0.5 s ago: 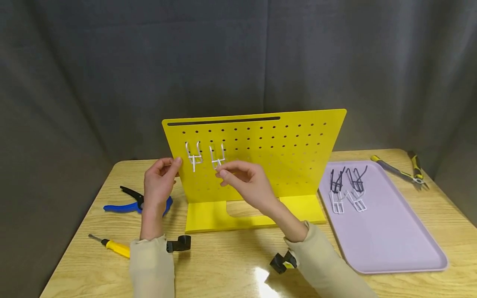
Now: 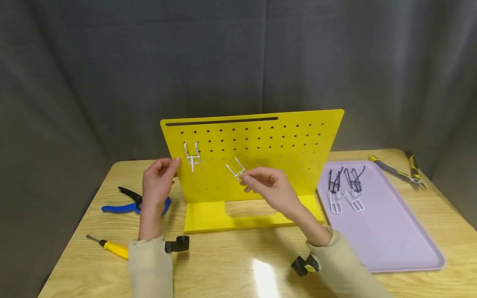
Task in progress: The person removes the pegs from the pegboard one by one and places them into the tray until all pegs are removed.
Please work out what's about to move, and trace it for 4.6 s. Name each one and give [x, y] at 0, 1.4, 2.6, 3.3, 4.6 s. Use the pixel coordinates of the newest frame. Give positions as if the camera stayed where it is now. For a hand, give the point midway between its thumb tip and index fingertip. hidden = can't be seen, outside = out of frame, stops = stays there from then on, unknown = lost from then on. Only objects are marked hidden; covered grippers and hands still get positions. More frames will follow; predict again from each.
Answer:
white wire peg hook: [238, 171] [343, 189] [383, 206] stops
right hand: [245, 177] [347, 182] [382, 193] [386, 173] [246, 187]

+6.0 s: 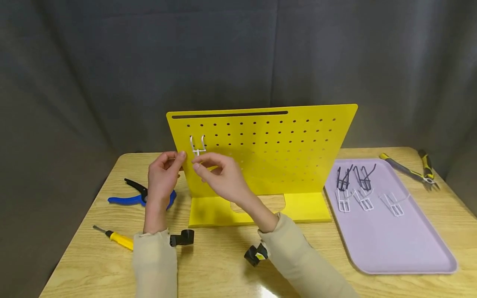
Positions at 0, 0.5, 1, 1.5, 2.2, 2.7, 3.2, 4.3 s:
white wire peg hook: [199, 150] [198, 149] [200, 151] [212, 159] [232, 178] [262, 194] [310, 200] [366, 227]
right hand: [198, 164] [198, 164] [201, 165] [212, 169] [235, 185] [269, 198] [315, 201] [366, 217]

